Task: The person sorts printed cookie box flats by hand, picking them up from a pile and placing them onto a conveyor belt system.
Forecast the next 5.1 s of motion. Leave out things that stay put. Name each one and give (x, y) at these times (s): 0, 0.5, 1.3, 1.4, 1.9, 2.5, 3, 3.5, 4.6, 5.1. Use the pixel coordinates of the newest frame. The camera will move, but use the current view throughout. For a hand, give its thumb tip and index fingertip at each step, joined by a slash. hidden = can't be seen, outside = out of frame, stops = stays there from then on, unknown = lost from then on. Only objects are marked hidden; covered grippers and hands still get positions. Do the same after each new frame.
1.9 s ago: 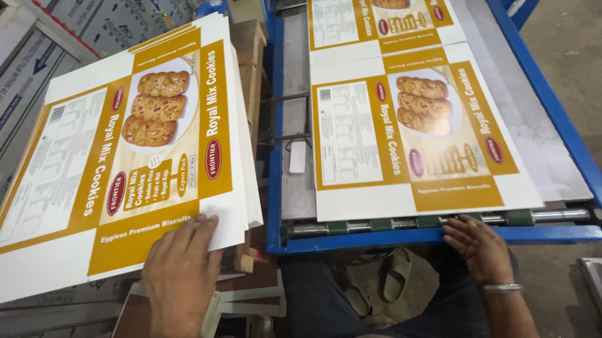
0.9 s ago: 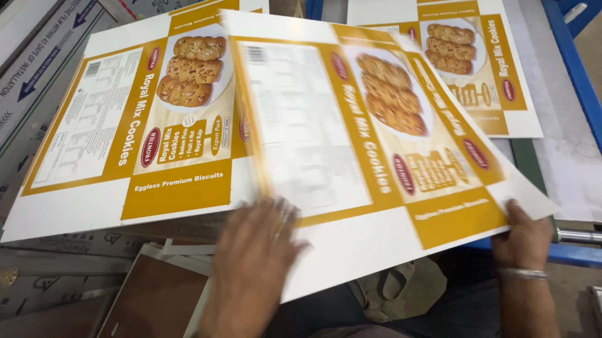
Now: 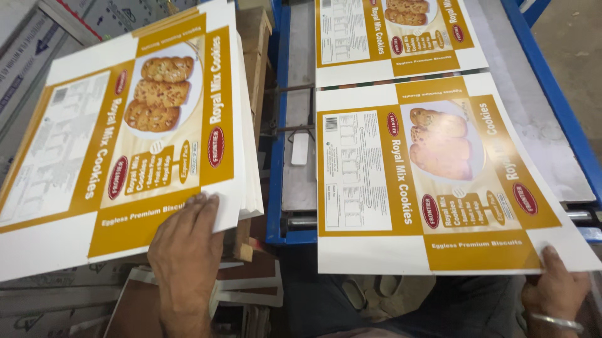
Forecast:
printed cookie box flat: (433, 174) (423, 131) (414, 77) (414, 77) (414, 77) (414, 77) (414, 77) (414, 77) hidden hidden
printed cookie box flat: (122, 146) (129, 145) (188, 153) (222, 162) (382, 150) (424, 164) (395, 16) stops
printed cookie box flat: hidden hidden (40, 153) (40, 153) (40, 153) (40, 153) (129, 144) (149, 155) (428, 169) (430, 152)
printed cookie box flat: hidden hidden hidden hidden hidden hidden hidden (26, 172) (26, 172) (127, 139)
left hand: (216, 223)/(212, 199) (223, 231)/(215, 204) (310, 230)/(307, 198) (366, 250)/(358, 211) (247, 234)/(230, 207) (224, 223)/(218, 205) (227, 229)/(220, 209) (275, 215)/(271, 201) (229, 226)/(223, 204) (229, 221)/(216, 195)
right hand: (549, 251)/(554, 244) (502, 204)/(492, 201) (397, 260)/(368, 221) (385, 239)/(368, 210) (520, 204)/(529, 189) (547, 240)/(558, 230) (479, 213)/(470, 207) (417, 224)/(395, 208) (560, 252)/(565, 239) (545, 222)/(549, 215)

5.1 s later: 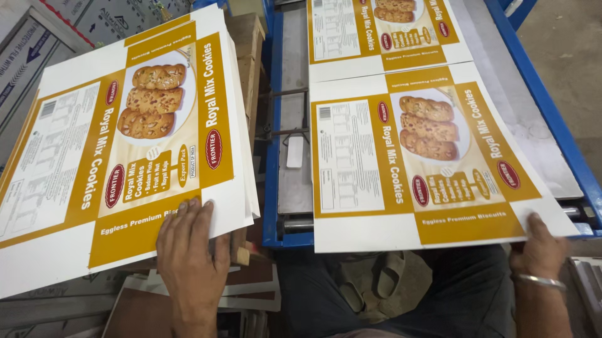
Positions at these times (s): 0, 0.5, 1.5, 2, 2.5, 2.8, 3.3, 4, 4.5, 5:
printed cookie box flat: (419, 155) (376, 17) (376, 17) (376, 17) (376, 17) (376, 17) (376, 17) hidden hidden hidden
printed cookie box flat: (118, 150) (115, 155) (372, 148) (426, 178) (413, 147) (376, 38) stops
printed cookie box flat: hidden hidden (122, 145) (119, 148) (126, 161) (126, 159) (228, 163) (415, 155) (417, 193) (421, 146)
printed cookie box flat: hidden hidden hidden hidden hidden hidden (58, 159) (58, 159) (117, 137) (134, 146)
left hand: (223, 229)/(209, 203) (172, 230)/(169, 214) (239, 250)/(219, 217) (211, 229)/(206, 201) (220, 232)/(209, 207) (212, 248)/(206, 210) (371, 259)/(366, 220) (223, 203)/(211, 181) (220, 222)/(213, 202) (216, 232)/(214, 211)
right hand: (534, 218)/(538, 211) (464, 220)/(452, 217) (500, 197)/(509, 182) (553, 263)/(560, 248) (528, 210)/(526, 204) (477, 212)/(466, 209) (396, 248)/(385, 216) (518, 222)/(526, 206) (541, 263)/(547, 248) (511, 209)/(512, 207)

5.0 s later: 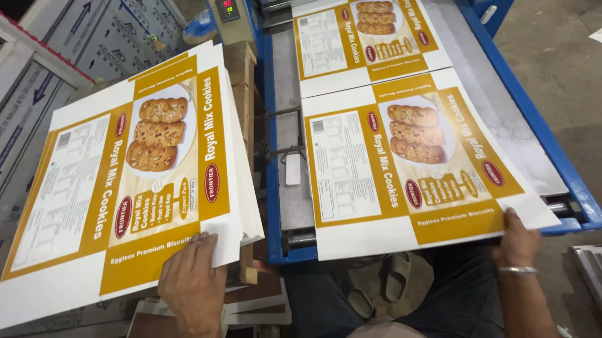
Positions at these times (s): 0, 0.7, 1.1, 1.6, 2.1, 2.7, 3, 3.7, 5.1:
printed cookie box flat: (409, 160) (351, 51) (351, 51) (351, 51) (351, 51) (351, 51) (351, 51) hidden hidden
printed cookie box flat: (127, 183) (135, 168) (241, 168) (393, 157) (415, 190) (401, 141) (397, 126) stops
printed cookie box flat: hidden (98, 185) (98, 185) (98, 185) (116, 180) (126, 184) (134, 180) (307, 174) (400, 144)
printed cookie box flat: hidden hidden hidden hidden hidden hidden (225, 199) (225, 199) (125, 175)
left hand: (215, 257)/(211, 236) (151, 261)/(153, 230) (358, 267)/(346, 232) (218, 246)/(203, 222) (211, 247)/(205, 228) (218, 257)/(208, 232) (175, 243)/(168, 224) (280, 259)/(251, 226) (222, 258)/(213, 227)
right hand: (510, 212)/(512, 210) (449, 216)/(439, 210) (365, 229)/(355, 210) (500, 197)/(508, 188) (527, 262)/(535, 250) (476, 205)/(470, 203) (442, 225)/(432, 220) (460, 197)/(459, 182) (477, 214)/(467, 211)

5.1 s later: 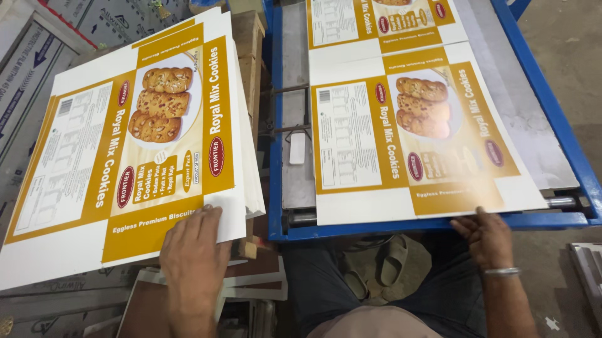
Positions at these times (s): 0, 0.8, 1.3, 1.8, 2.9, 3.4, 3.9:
printed cookie box flat: (412, 133) (341, 73) (341, 73) (341, 73) (341, 73) (341, 73) hidden
printed cookie box flat: hidden hidden hidden hidden (367, 142) (379, 66) outside
printed cookie box flat: (127, 150) (201, 184) (198, 178) (208, 182) (156, 145) (140, 134) (145, 121)
left hand: (225, 240)/(216, 209) (349, 272)/(338, 224) (338, 274)/(328, 229) (342, 269)/(312, 226) (97, 264)/(94, 267) (218, 225)/(203, 209) (208, 234)/(204, 212)
right hand: (482, 208)/(472, 205) (374, 268)/(349, 223) (373, 267)/(351, 224) (368, 209)/(363, 201) (490, 177)/(496, 168) (491, 126)/(502, 122) (451, 116)/(452, 114)

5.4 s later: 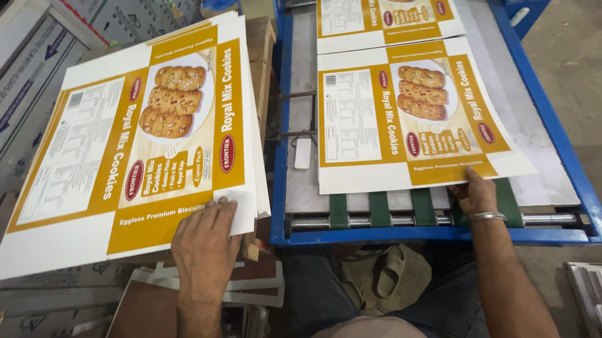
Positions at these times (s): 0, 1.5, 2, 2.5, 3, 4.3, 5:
printed cookie box flat: (409, 113) (389, 23) (389, 23) (389, 23) hidden hidden hidden
printed cookie box flat: (136, 150) (422, 145) (422, 142) (406, 101) stops
printed cookie box flat: hidden (128, 146) (138, 146) (129, 148) (247, 148) (418, 149) (384, 39)
printed cookie box flat: hidden hidden hidden hidden (67, 160) (139, 141) (129, 156)
left hand: (239, 228)/(233, 204) (230, 219)/(226, 196) (235, 229)/(229, 205) (197, 228)/(198, 195) (381, 265)/(364, 221) (242, 221)/(234, 202) (253, 218)/(249, 192)
right hand: (467, 163)/(463, 159) (527, 204)/(535, 198) (522, 196)/(527, 189) (445, 212)/(433, 209) (390, 209)/(380, 195) (510, 207)/(513, 199) (421, 218)/(407, 207)

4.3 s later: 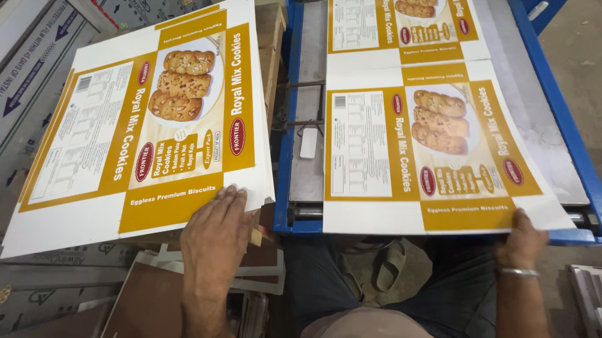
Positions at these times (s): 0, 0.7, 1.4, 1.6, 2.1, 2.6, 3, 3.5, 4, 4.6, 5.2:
printed cookie box flat: (428, 146) (401, 30) (401, 30) (401, 30) (401, 30) (401, 30) (401, 30) hidden hidden hidden hidden
printed cookie box flat: (150, 127) (148, 138) (386, 131) (426, 141) (434, 175) (433, 138) (412, 23) stops
printed cookie box flat: hidden (9, 193) (9, 193) (135, 136) (156, 129) (150, 137) (146, 132) (283, 141) (434, 149) (434, 177) (423, 124)
printed cookie box flat: hidden hidden hidden hidden hidden hidden (242, 162) (242, 162) (242, 162) (149, 124) (149, 130)
left hand: (249, 210)/(241, 191) (260, 208)/(257, 182) (248, 222)/(235, 193) (240, 208)/(236, 192) (237, 207)/(232, 189) (239, 208)/(232, 193) (194, 210)/(191, 182) (325, 249)/(303, 205) (234, 200)/(223, 180) (229, 212)/(222, 192) (218, 222)/(216, 193)
right hand: (519, 208)/(522, 200) (428, 215)/(413, 204) (503, 193)/(514, 174) (527, 203)/(533, 193) (530, 265)/(543, 250) (491, 213)/(481, 211) (440, 220)/(426, 211) (430, 199)/(425, 186) (534, 222)/(546, 213) (547, 255)/(555, 245) (471, 229)/(459, 225)

